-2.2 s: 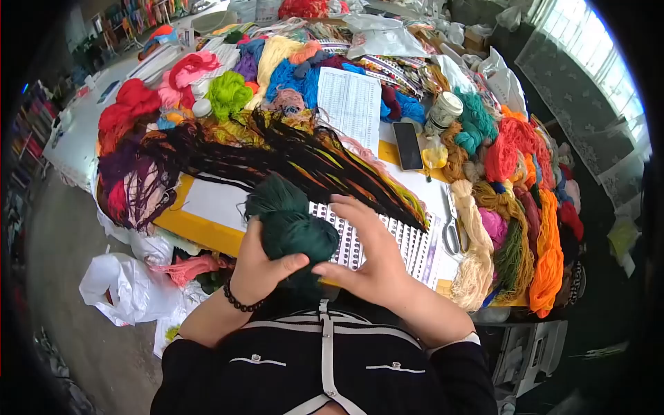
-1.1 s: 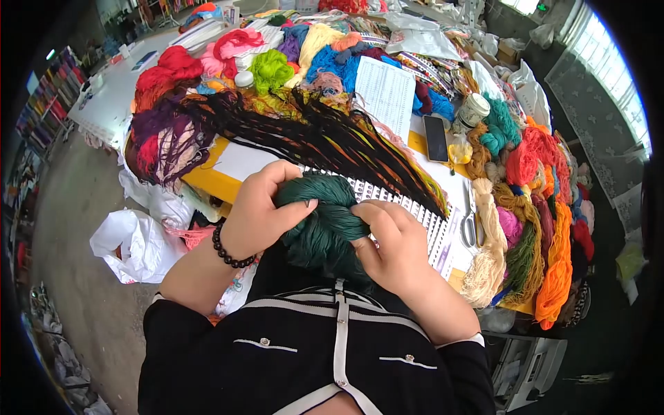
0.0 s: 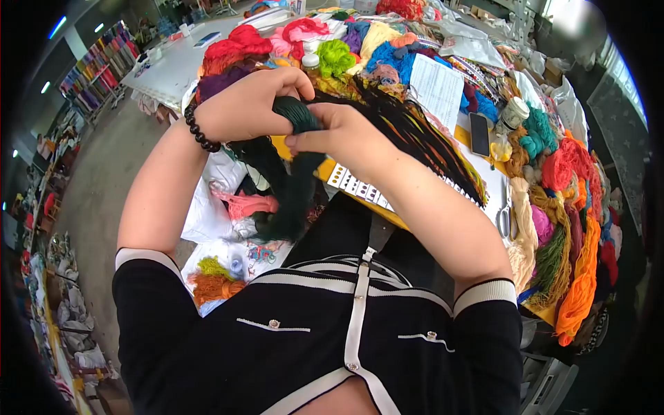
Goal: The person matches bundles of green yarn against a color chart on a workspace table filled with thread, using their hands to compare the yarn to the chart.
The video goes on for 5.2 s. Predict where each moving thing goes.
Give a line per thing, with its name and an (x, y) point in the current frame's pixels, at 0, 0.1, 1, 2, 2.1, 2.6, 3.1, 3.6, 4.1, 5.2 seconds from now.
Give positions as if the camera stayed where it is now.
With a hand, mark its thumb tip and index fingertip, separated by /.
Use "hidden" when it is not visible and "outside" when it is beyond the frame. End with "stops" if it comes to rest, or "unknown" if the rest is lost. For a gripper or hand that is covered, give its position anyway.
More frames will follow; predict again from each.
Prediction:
dark green yarn skein: (296, 130) (303, 121) (248, 125) (188, 121) (214, 137) (285, 192) (285, 186) (220, 127) (212, 132) (274, 147)
left hand: (291, 122)/(302, 100) (286, 138)/(304, 108) (219, 45)/(260, 28) (171, 76)/(192, 61) (211, 96)/(220, 92) (278, 183)/(301, 196) (278, 175)/(299, 175) (197, 112)/(218, 106) (184, 110)/(202, 102) (286, 146)/(298, 144)
right hand: (293, 138)/(296, 115) (309, 135)/(307, 137) (369, 205)/(367, 191) (344, 177)/(342, 168) (310, 176)/(315, 155) (275, 194)/(281, 206) (281, 206)/(286, 210) (324, 178)/(321, 178) (330, 179)/(326, 181) (328, 161)/(325, 160)

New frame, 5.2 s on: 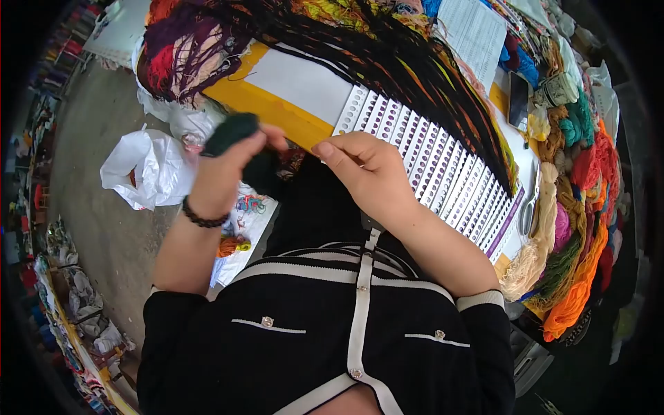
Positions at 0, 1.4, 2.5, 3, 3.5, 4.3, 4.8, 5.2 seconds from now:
dark green yarn skein: (237, 137) (297, 154) (296, 156) (300, 157) (299, 157) (302, 161) (293, 149) (306, 157)
left hand: (255, 135)/(275, 125) (337, 162)/(346, 148) (329, 173)/(343, 149) (335, 171)/(347, 151) (332, 172)/(346, 152) (338, 173)/(349, 156) (320, 163)/(339, 136) (335, 174)/(350, 141)
right hand: (327, 156)/(321, 150) (350, 162)/(339, 160) (354, 163)/(343, 164) (346, 168)/(338, 165) (349, 165)/(342, 166) (349, 167)/(344, 167) (377, 141)/(363, 140) (339, 162)/(337, 166)

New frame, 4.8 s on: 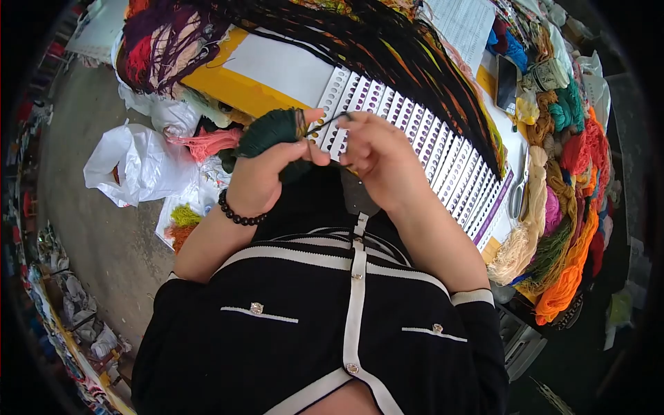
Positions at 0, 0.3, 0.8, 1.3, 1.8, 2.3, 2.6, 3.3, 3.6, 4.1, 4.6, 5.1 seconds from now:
dark green yarn skein: (270, 133) (284, 140) (274, 128) (254, 134) (181, 159) (233, 111) (285, 80) (293, 65) (296, 53) (276, 70) (187, 70) (113, 118)
thin bunch of dark green strands: (334, 119) (334, 131) (333, 123) (333, 96) (459, 154) (480, 139) (454, 131) (447, 131) (447, 135) (322, 69) (258, 41) (272, 49)
left hand: (298, 145)/(318, 117) (315, 157)/(330, 122) (303, 138)/(321, 114) (235, 113)/(248, 99) (135, 147)/(132, 139) (221, 74)/(243, 59) (313, 57)/(323, 62) (333, 69)/(333, 61) (335, 49)/(337, 46) (303, 40)/(312, 39) (169, 23)/(185, 21) (50, 87)/(68, 66)
right hand: (359, 121)/(344, 120) (319, 145)/(317, 148) (313, 133)/(311, 139) (386, 68)/(378, 65) (589, 125)/(586, 124) (413, 80)/(412, 78) (349, 75)/(347, 85) (351, 68)/(350, 75) (359, 70)/(354, 68) (356, 66)/(352, 67) (354, 72)/(354, 68) (327, 82)/(330, 48)

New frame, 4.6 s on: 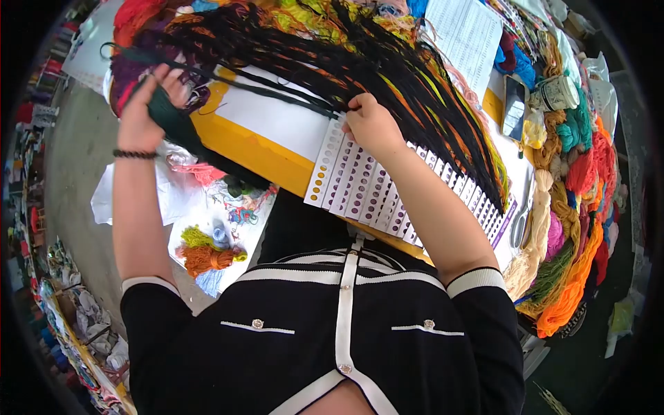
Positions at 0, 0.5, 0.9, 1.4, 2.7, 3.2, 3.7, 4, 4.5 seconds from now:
dark green yarn skein: (178, 127) (113, 195) (85, 260) (190, 268) (236, 223) (247, 219) (254, 217) stops
thin bunch of dark green strands: (249, 83) (259, 93) stops
left hand: (150, 78)/(167, 71) (41, 175)/(53, 153) (34, 266)/(40, 233) (198, 267)/(200, 233) (270, 241)/(274, 214) (282, 227)/(291, 199) (281, 228)/(288, 187) (288, 231)/(293, 192) (288, 223)/(297, 190)
right hand: (352, 117)/(353, 110) (321, 166)/(322, 123) (301, 187)/(297, 177) (245, 293)/(227, 260) (281, 216)/(275, 213) (293, 212)/(281, 212) (301, 199)/(299, 213) (292, 212)/(291, 220) (294, 219)/(286, 221)

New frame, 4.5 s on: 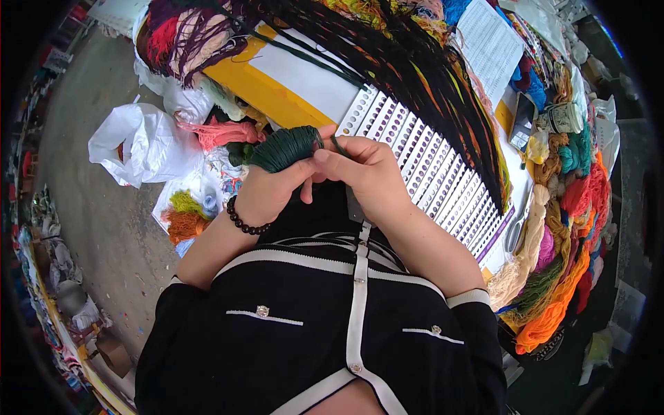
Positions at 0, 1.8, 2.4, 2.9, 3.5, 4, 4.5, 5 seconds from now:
dark green yarn skein: (285, 148) (255, 161) (183, 154) (332, 86) (341, 74) (341, 73) (344, 65) (355, 82)
thin bunch of dark green strands: (338, 145) (349, 119) (521, 200) (483, 165) (482, 161) stops
white perforated thread card: (370, 116) (370, 116) (370, 116) (370, 116) (382, 119) (385, 119) (390, 115) (392, 121)
left hand: (315, 162)/(330, 133) (221, 123)/(241, 120) (135, 129)/(140, 126) (369, 71)/(373, 80) (382, 93)/(378, 88) (382, 93)/(379, 84) (382, 82)/(381, 76) (392, 99)/(402, 86)
right hand: (326, 153)/(316, 157) (403, 101)/(403, 96) (614, 200)/(614, 205) (388, 102)/(388, 110) (393, 94)/(390, 111) (393, 94)/(391, 113) (399, 96)/(395, 103) (412, 95)/(407, 94)

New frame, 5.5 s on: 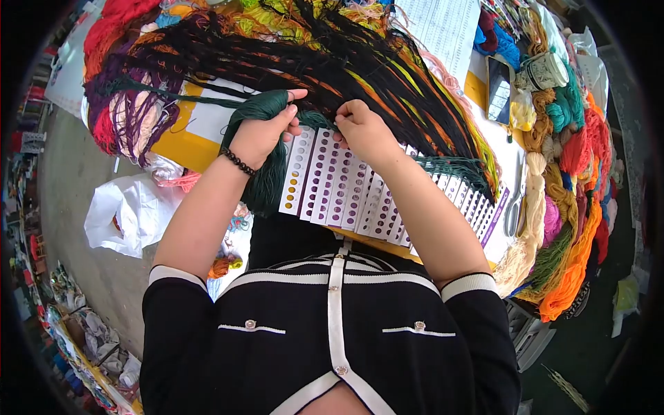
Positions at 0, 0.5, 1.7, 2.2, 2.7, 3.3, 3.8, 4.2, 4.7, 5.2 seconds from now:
dark green yarn skein: (259, 114) (256, 118) (295, 122) (213, 139) (206, 158) (252, 222) (259, 227) (257, 225) (242, 223) (259, 226)
thin bunch of dark green strands: (436, 166) (429, 165) (372, 130) (286, 110) (227, 95) stops
left hand: (297, 110)/(303, 95) (300, 119)/(297, 85) (335, 139)/(346, 102) (208, 89)/(215, 79) (222, 152)/(236, 142) (283, 234)/(299, 197) (295, 236)/(305, 204) (284, 229)/(296, 202) (270, 216)/(286, 198) (289, 235)/(303, 201)
right hand: (340, 121)/(340, 119) (328, 128)/(338, 125) (373, 103)/(370, 110) (353, 108)/(346, 112) (325, 146)/(326, 141) (301, 221)/(293, 223) (300, 232)/(291, 223) (304, 222)/(295, 222) (325, 201)/(307, 203) (302, 228)/(295, 225)

